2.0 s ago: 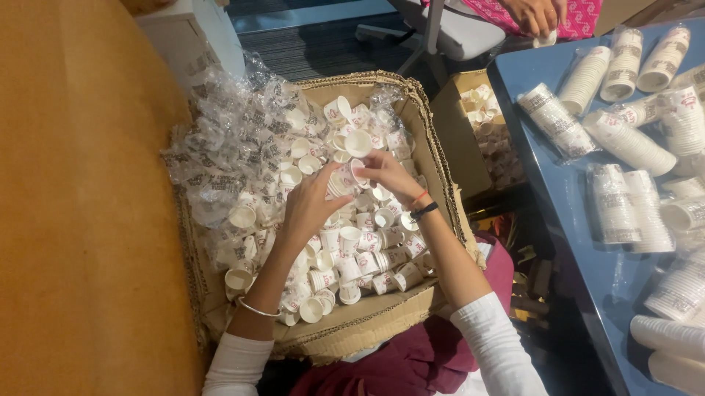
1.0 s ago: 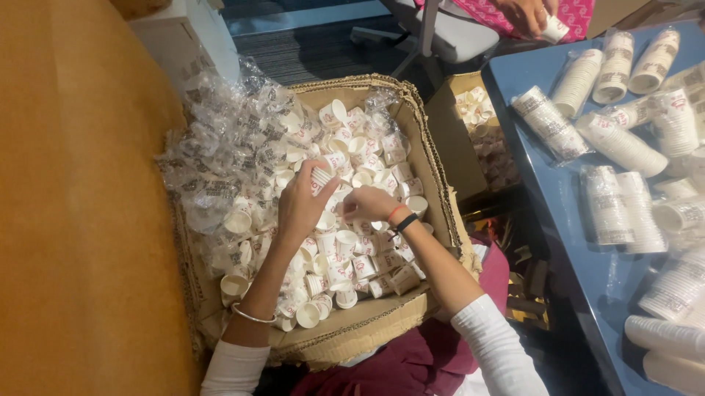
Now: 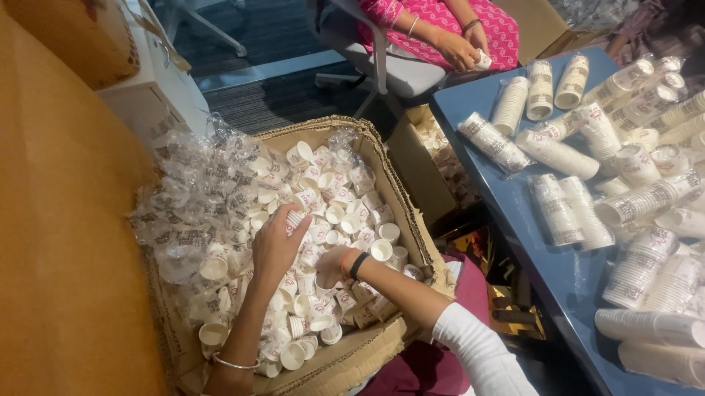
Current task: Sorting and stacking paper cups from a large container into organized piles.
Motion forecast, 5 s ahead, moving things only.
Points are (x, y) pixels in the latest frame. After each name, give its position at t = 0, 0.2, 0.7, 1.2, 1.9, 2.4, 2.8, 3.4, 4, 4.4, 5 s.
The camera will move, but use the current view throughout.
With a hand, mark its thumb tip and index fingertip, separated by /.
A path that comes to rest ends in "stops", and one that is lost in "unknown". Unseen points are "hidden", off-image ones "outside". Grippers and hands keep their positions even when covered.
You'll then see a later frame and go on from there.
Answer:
stack of white paper cups: (295, 222) (302, 229) (300, 229) (295, 231) (299, 231) (301, 232) (301, 228) (296, 231) (308, 234) (306, 228) (319, 251)
white paper cup with red print: hidden hidden hidden (320, 259) (327, 230) (333, 214) (330, 221) (333, 206) (322, 214) (332, 210) hidden
left hand: (309, 220)/(295, 209) (314, 232)/(300, 215) (313, 235)/(299, 216) (309, 238)/(294, 217) (312, 232)/(301, 221) (318, 237)/(302, 219) (312, 233)/(300, 213) (312, 232)/(293, 220) (323, 236)/(304, 217) (316, 240)/(303, 214) (328, 259)/(329, 233)
right hand: (329, 282)/(331, 275) (328, 279)/(331, 274) (325, 289)/(334, 283) (325, 256)/(324, 259) (344, 209)/(327, 213) (339, 216)/(318, 218) (328, 224)/(307, 224) (328, 205)/(316, 195) (323, 209)/(305, 204) (334, 209)/(322, 206) (331, 259)/(297, 221)

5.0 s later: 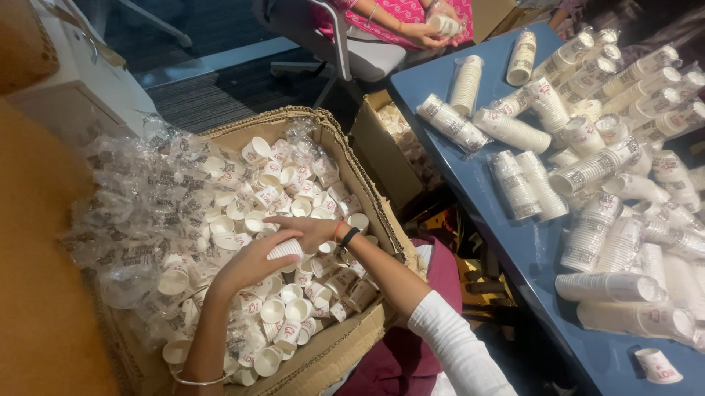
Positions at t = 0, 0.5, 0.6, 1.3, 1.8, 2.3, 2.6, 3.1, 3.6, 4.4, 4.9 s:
stack of white paper cups: (285, 251) (254, 232) (253, 229) (256, 229) (256, 228) (256, 228) (255, 229) (259, 230) (270, 229) stops
left hand: (294, 259)/(295, 232) (266, 230)/(254, 216) (264, 229)/(252, 215) (268, 229)/(250, 217) (268, 228)/(250, 216) (268, 228)/(250, 215) (268, 229)/(249, 216) (272, 233)/(253, 217) (281, 237)/(266, 214) stops
right hand: (300, 258)/(261, 222) (290, 277)/(261, 248) (290, 269)/(262, 251) (286, 259)/(269, 242) (280, 258)/(269, 233) (282, 249)/(279, 245) (285, 251)/(287, 246) (286, 209)/(298, 212) (284, 206)/(291, 209) (285, 206)/(276, 213) (285, 219)/(273, 204)

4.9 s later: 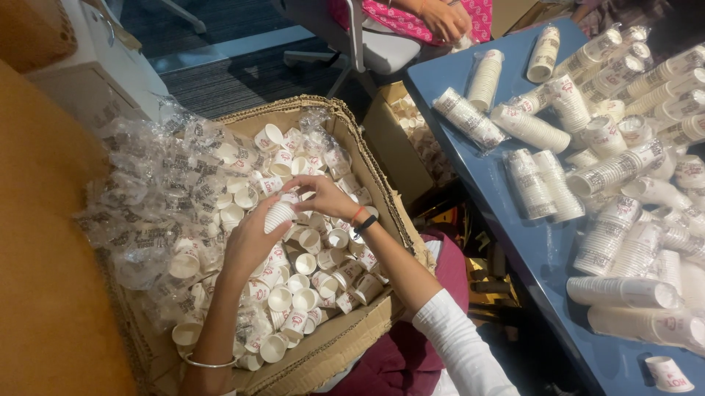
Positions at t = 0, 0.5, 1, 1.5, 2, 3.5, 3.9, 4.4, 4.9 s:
stack of white paper cups: (280, 213) (280, 214) (280, 219) (272, 218) (272, 218) (279, 211) (285, 210) (292, 208) (298, 228)
left hand: (289, 224)/(276, 197) (290, 225)/(277, 195) (291, 227)/(279, 200) (282, 224)/(267, 201) (282, 225)/(266, 202) (291, 224)/(281, 189) (291, 226)/(282, 189) (295, 230)/(287, 189) (305, 242)/(302, 204)
right hand: (295, 207)/(284, 192) (293, 205)/(292, 199) (292, 206)/(285, 204) (297, 238)/(294, 225) (305, 272)/(293, 252) (304, 187)/(291, 173) (304, 198)/(289, 190) (309, 200)/(299, 192) (301, 218)/(296, 209)

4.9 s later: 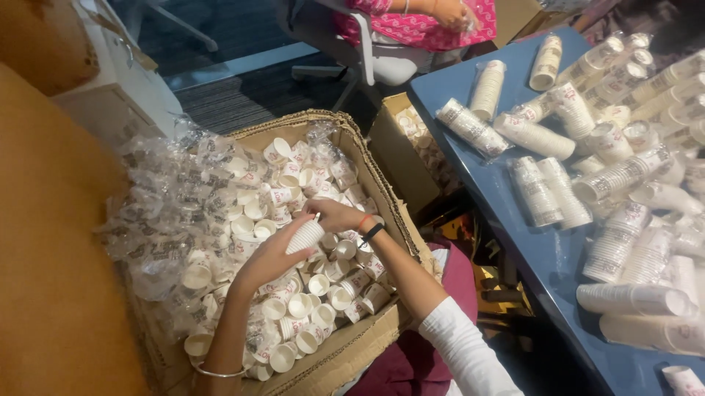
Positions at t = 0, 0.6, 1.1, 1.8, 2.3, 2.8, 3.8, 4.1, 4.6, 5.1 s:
stack of white paper cups: (305, 235) (282, 220) (279, 218) (279, 219) (286, 215) (286, 218) (269, 220) (263, 220) (267, 223) (267, 226)
left hand: (312, 250)/(309, 212) (294, 230)/(279, 200) (289, 222)/(270, 200) (290, 223)/(272, 199) (293, 225)/(281, 198) (296, 228)/(282, 199) (256, 202)/(271, 194) (245, 198)/(277, 200) (251, 202)/(275, 201) (258, 206)/(273, 204)
right hand: (308, 226)/(303, 217) (307, 259)/(295, 246) (311, 251)/(304, 248) (308, 229)/(309, 230) (304, 201)/(308, 201) (302, 195)/(298, 200) (298, 251)/(285, 235) (304, 258)/(295, 248) (314, 279)/(294, 273) (304, 246)/(287, 231)

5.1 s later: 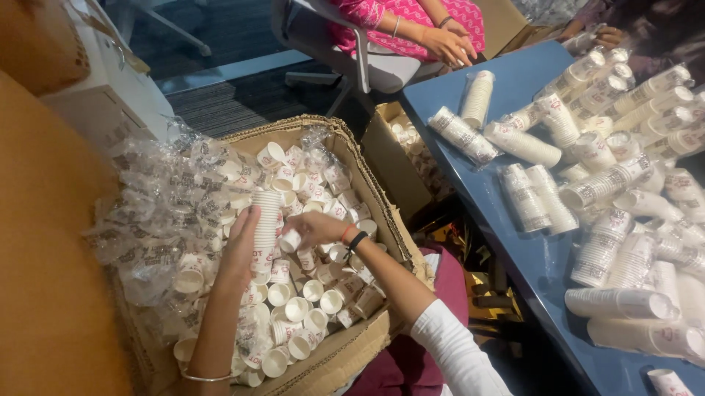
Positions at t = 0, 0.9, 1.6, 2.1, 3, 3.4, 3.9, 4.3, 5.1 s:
stack of white paper cups: (264, 229) (276, 217) (271, 218) (298, 192) (300, 187) (327, 177) (314, 209) (310, 214) (313, 222)
white paper cup with red print: (291, 240) (283, 202) hidden hidden hidden hidden hidden hidden hidden
clear plastic sleeve: hidden hidden hidden (215, 197) (229, 203) (271, 220) (277, 237) (283, 249) (282, 272)
left hand: (256, 209)/(271, 207) (284, 227)/(266, 208) (274, 218)/(262, 204) (249, 215)/(241, 202) (261, 219)/(225, 206) (267, 215)/(257, 190) (264, 214)/(273, 201) (270, 212)/(279, 197) (285, 230)/(293, 234)
right hand: (301, 249)/(284, 234) (295, 208)/(285, 189) (270, 256)/(280, 187) (298, 221)/(300, 169) (298, 218)/(301, 165) (325, 190)/(330, 145) (319, 226)/(303, 172) (322, 236)/(298, 174) (332, 243)/(292, 179)

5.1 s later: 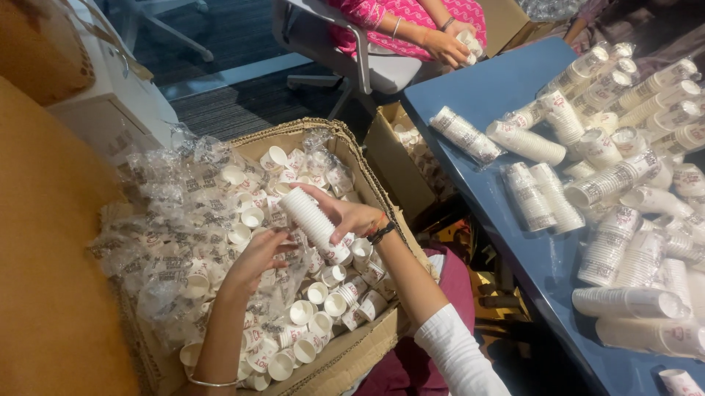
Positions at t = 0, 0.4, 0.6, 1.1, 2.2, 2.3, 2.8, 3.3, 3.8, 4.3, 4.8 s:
stack of white paper cups: (314, 224) (316, 237) (316, 241) (319, 234) (312, 230) (316, 216) (324, 180) (325, 177) (310, 186) (294, 197) (276, 217)
clear plastic sleeve: (284, 275) (289, 275) (290, 278) (293, 273) (282, 241) (286, 242) (294, 235) (295, 236) (289, 238) (281, 240) (271, 247)
left hand: (287, 233)/(295, 237) (288, 240)/(297, 230) (293, 250)/(299, 233) (292, 256)/(301, 235) (283, 243)/(278, 220) (283, 243)/(283, 222) (291, 227)/(296, 218) (295, 241)/(291, 208) (296, 246)/(288, 210) (293, 239)/(271, 199) (285, 236)/(268, 194)
right hand: (333, 245)/(293, 183) (339, 259)/(286, 201) (339, 263)/(285, 206) (338, 256)/(289, 198) (333, 247)/(288, 191) (330, 234)/(297, 175) (325, 196)/(332, 147) (319, 193)/(348, 147) (304, 203)/(329, 151) (288, 215)/(307, 186) (287, 239)/(270, 223)

